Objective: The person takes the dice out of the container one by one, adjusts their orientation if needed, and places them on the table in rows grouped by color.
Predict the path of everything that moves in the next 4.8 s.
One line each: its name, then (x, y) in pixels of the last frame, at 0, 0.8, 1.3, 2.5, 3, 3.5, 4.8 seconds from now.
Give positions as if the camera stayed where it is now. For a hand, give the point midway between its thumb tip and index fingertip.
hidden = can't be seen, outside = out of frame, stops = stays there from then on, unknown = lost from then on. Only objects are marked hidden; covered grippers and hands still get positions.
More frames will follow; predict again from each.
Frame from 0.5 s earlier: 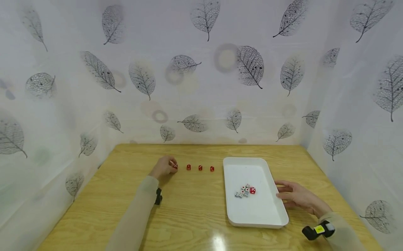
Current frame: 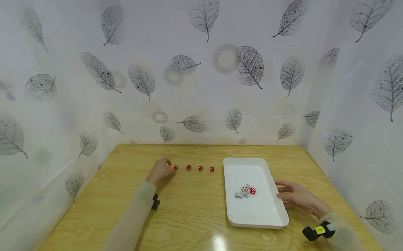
large red die: (253, 190) (253, 190) (253, 190) (253, 190) (253, 190) (253, 190) (240, 174)
left hand: (173, 169) (200, 176) (218, 170) (252, 182) (251, 195) (254, 194) (242, 178)

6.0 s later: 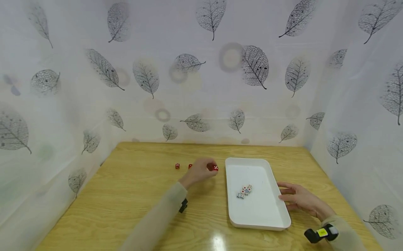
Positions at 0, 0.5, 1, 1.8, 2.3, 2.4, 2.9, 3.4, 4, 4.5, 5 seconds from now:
large red die: (215, 168) (197, 164) (181, 161) (168, 162) (166, 165) stops
left hand: (217, 172) (199, 167) (182, 163) (168, 165) (167, 168) (167, 167) (167, 167) (167, 167) (166, 162) (183, 162) (199, 165)

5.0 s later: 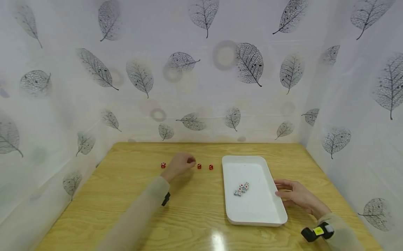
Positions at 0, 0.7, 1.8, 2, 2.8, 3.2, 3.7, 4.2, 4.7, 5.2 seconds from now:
tiny white die: (236, 193) (236, 193) (236, 193) (236, 193) (236, 192) (236, 192) (235, 190) (234, 182) (233, 175) (222, 171)
left hand: (195, 164) (206, 166) (216, 167) (219, 168) (237, 189) (234, 196) (237, 194) (237, 186) (235, 178) (224, 173)

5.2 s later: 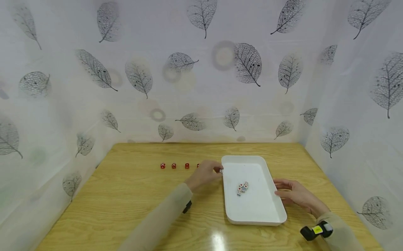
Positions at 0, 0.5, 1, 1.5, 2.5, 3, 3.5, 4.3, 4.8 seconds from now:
tiny white die: (221, 171) (208, 172) (209, 176) (212, 176) stops
left hand: (223, 173) (209, 175) (210, 179) (212, 180) (214, 180) (214, 180) (214, 170) (233, 177) (236, 193)

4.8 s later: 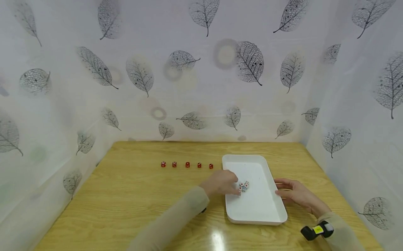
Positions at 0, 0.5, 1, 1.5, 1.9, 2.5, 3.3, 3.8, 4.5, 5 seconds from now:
small white die: (239, 192) (238, 189) (240, 189) (239, 189) (236, 183) (235, 174) (218, 168) (209, 167) (202, 174) (204, 175)
left hand: (237, 192) (239, 195) (242, 196) (242, 195) (241, 186) (239, 177) (219, 172) (211, 170) (203, 177) (205, 178)

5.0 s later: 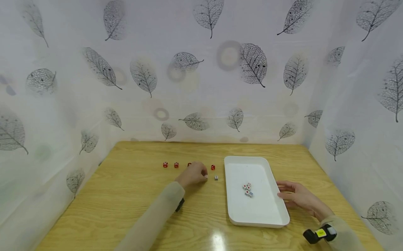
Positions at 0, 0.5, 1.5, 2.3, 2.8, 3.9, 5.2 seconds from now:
medium white die: (245, 187) (245, 187) (245, 187) (245, 187) (245, 187) (244, 186) (229, 172)
left hand: (207, 179) (208, 179) (212, 172) (234, 175) (241, 182) (245, 192) (230, 175)

